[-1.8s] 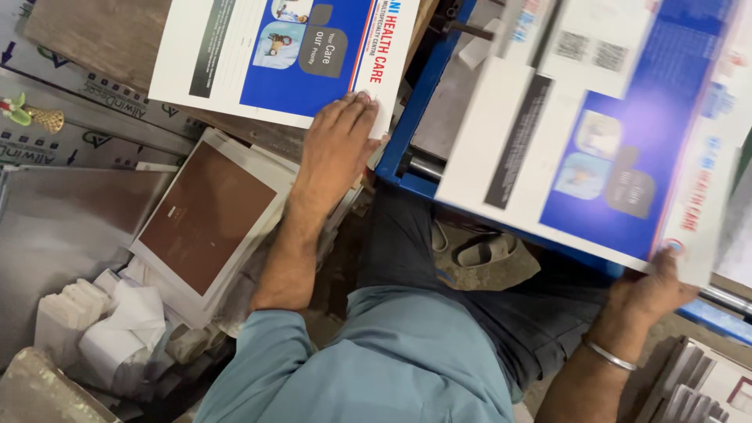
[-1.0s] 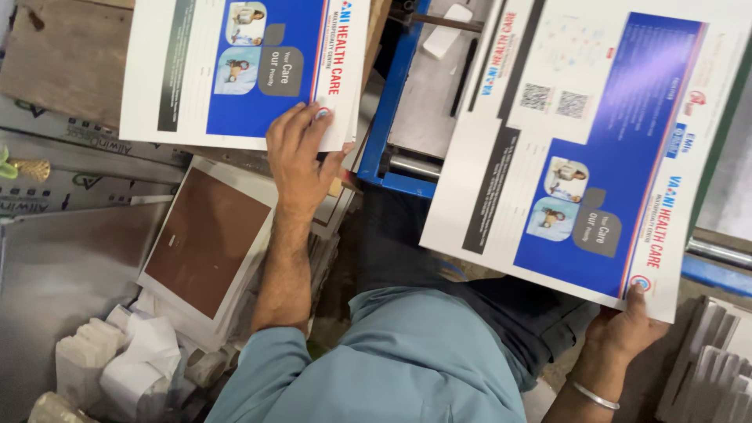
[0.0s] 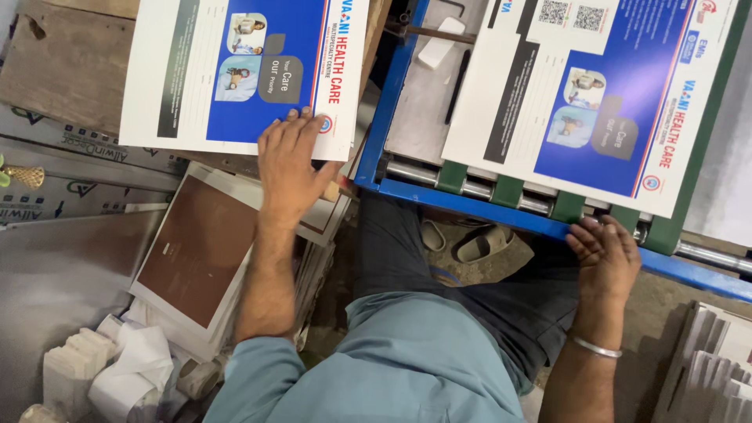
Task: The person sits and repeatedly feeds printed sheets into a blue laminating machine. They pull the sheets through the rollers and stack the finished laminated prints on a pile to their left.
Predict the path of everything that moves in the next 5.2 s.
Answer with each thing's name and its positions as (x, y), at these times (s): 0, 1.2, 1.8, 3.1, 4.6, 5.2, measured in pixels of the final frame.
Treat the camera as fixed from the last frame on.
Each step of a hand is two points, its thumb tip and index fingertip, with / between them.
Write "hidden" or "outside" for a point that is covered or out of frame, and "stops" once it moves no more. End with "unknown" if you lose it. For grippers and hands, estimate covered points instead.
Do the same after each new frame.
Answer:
printed health care sheet: (244, 59) (593, 91) (566, 145) (590, 69) hidden hidden
printed health care sheet: hidden (246, 68) (246, 68) (246, 63) (576, 134) (586, 102)
left hand: (335, 158)/(319, 116) (340, 152)/(333, 116) (329, 144)/(327, 116) (310, 146)/(312, 113) (342, 154)/(335, 120) (340, 151)/(331, 121)
right hand: (613, 225)/(605, 217) (672, 227)/(689, 209) (631, 286)/(641, 271) (607, 234)/(602, 224) (645, 276)/(663, 259) (654, 237)/(668, 218)

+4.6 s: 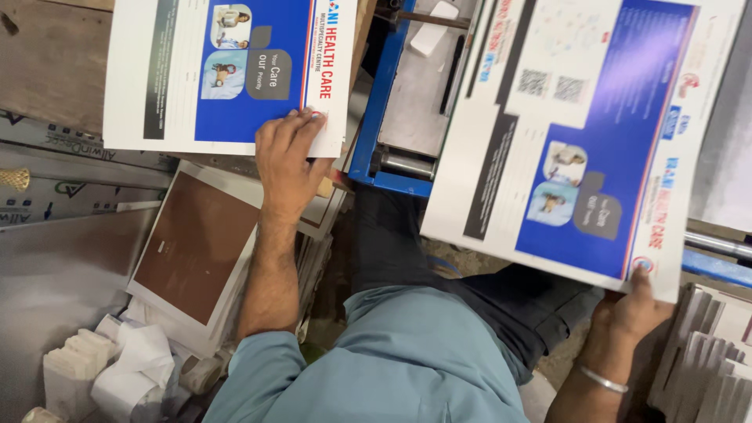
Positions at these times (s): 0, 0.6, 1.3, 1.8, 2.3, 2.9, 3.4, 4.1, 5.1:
printed health care sheet: (572, 129) (583, 96) (590, 50) (590, 50) hidden hidden hidden hidden hidden
printed health care sheet: (229, 59) (229, 59) (214, 62) (369, 76) (595, 85) (559, 146) (580, 106) outside outside
printed health care sheet: hidden hidden hidden (200, 70) (200, 70) (200, 70) (200, 70) (200, 70) (268, 114)
left hand: (330, 152)/(320, 117) (327, 150)/(317, 118) (292, 136)/(293, 103) (454, 227)/(452, 176) (332, 150)/(325, 114) (325, 140)/(322, 112) (333, 144)/(322, 117) (331, 149)/(315, 122) (452, 215)/(455, 169)
right hand: (640, 266)/(658, 248) (649, 227)/(663, 207) (591, 216)/(583, 206) (507, 184)/(508, 162) (678, 223)/(692, 207) (625, 286)/(637, 273) (651, 233)/(663, 216) (607, 247)/(609, 239) (486, 205)/(475, 181)

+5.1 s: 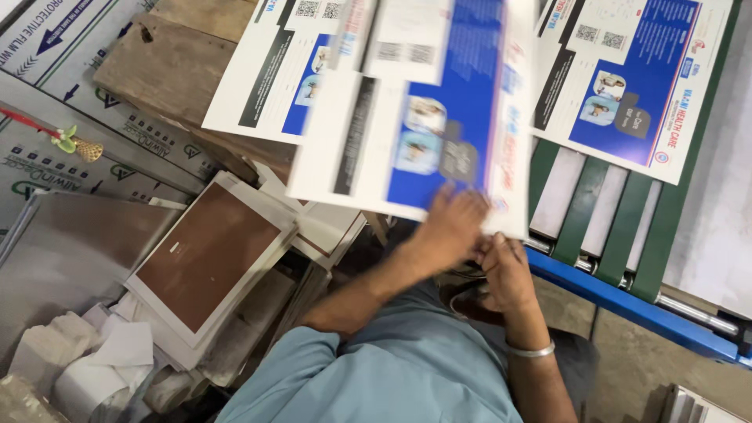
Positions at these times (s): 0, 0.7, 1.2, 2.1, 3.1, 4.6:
printed health care sheet: (417, 88) (603, 157) (588, 151) (632, 86) (632, 86) hidden
printed health care sheet: (276, 59) (276, 59) (276, 59) (276, 59) (501, 120) (581, 137)
left hand: (472, 240)/(478, 202) (381, 170)/(380, 145) (379, 168)/(381, 144) (378, 171)/(372, 145) (425, 213)/(413, 177) (376, 176)/(373, 155)
right hand: (499, 237)/(490, 220) (631, 281)/(650, 269) (614, 290)/(625, 282) (618, 259)/(614, 259) (576, 231)/(583, 220) (630, 253)/(631, 249)

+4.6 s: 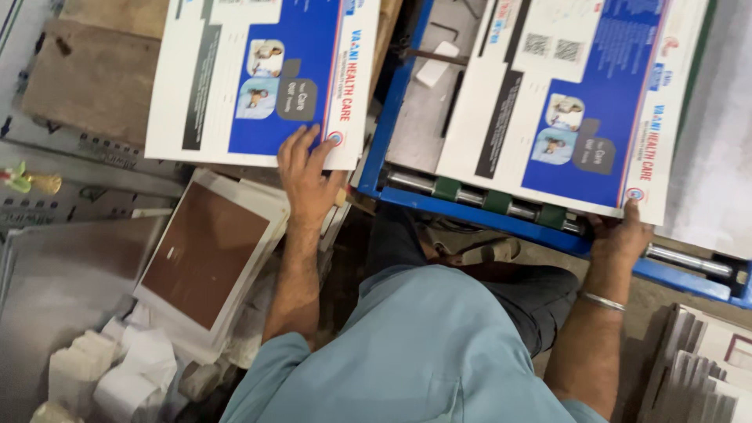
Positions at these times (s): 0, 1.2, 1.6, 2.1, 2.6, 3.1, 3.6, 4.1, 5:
printed health care sheet: (576, 76) (631, 46) hidden hidden hidden hidden hidden hidden hidden
printed health care sheet: (264, 53) (467, 85) (576, 107) (579, 142) (600, 108) (576, 90) (576, 90) (576, 90) hidden
printed health care sheet: hidden (265, 73) (265, 73) (265, 73) (265, 73) (265, 73) (325, 96) (524, 96) (556, 146)
left hand: (341, 163)/(332, 141) (373, 177)/(357, 138) (347, 162)/(343, 137) (350, 161)/(335, 134) (351, 163)/(333, 137) (341, 169)/(333, 145) (401, 183)/(403, 152) (365, 166)/(344, 124) (347, 160)/(335, 131)
right hand: (633, 202)/(634, 194) (598, 192)/(614, 174) (645, 224)/(664, 217) (603, 265)/(616, 256) (625, 214)/(637, 208) (613, 221)/(608, 218) (471, 204)/(461, 186) (625, 205)/(640, 194) (606, 270)/(618, 258)

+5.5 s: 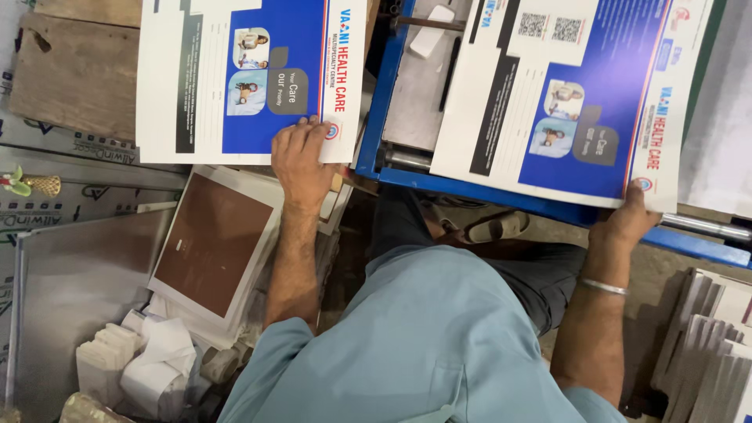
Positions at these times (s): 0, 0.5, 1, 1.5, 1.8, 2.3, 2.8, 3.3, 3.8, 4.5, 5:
printed health care sheet: (572, 65) (574, 45) (574, 45) (574, 45) hidden hidden hidden hidden hidden hidden hidden
printed health care sheet: (250, 59) (250, 59) (290, 70) (496, 62) (591, 63) (565, 112) (567, 75) (584, 38) stops
printed health care sheet: hidden hidden (237, 64) (237, 64) (237, 64) (237, 64) (237, 64) (237, 64) (237, 64) (233, 58) (481, 63)
left hand: (338, 147)/(327, 123) (338, 152)/(320, 123) (356, 156)/(363, 120) (359, 157)/(335, 114) (331, 139)/(320, 110) (338, 145)/(325, 115) (331, 141)/(322, 111) (333, 141)/(317, 111) (330, 145)/(316, 115) (298, 128)/(297, 99) (403, 181)/(390, 140)
right hand: (637, 179)/(649, 169) (625, 192)/(627, 188) (487, 182)/(479, 162) (599, 164)/(612, 144) (661, 184)/(673, 172) (614, 243)/(628, 229) (633, 192)/(644, 180) (625, 196)/(621, 191) (627, 210)/(635, 205) (545, 213)/(532, 196) (575, 164)/(583, 147)

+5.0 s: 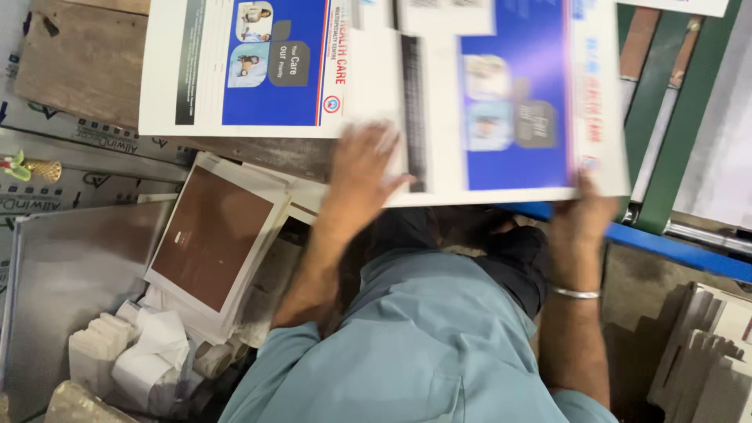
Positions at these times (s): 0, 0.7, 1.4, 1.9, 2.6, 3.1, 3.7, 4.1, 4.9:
printed health care sheet: (493, 65) (580, 77) (569, 38) (569, 38) hidden hidden hidden hidden hidden
printed health care sheet: (247, 53) (247, 53) (247, 76) (370, 75) (598, 71) (567, 120) (589, 75) (595, 56) (595, 56)
printed health care sheet: hidden hidden hidden (259, 62) (259, 62) (259, 62) (259, 62) (259, 62) (378, 74)
left hand: (410, 180)/(399, 138) (345, 143)/(333, 111) (319, 130)/(314, 98) (463, 195)/(463, 155) (348, 144)/(344, 116) (346, 141)/(338, 113) (347, 142)/(330, 113) (346, 145)/(326, 117) (459, 221)/(459, 179)
right hand: (581, 170)/(589, 154) (635, 209)/(650, 195) (622, 195)/(610, 189) (496, 158)/(494, 137) (675, 194)/(689, 184) (617, 254)/(629, 240) (643, 188)/(648, 178) (632, 207)/(625, 203) (487, 181)/(485, 162)

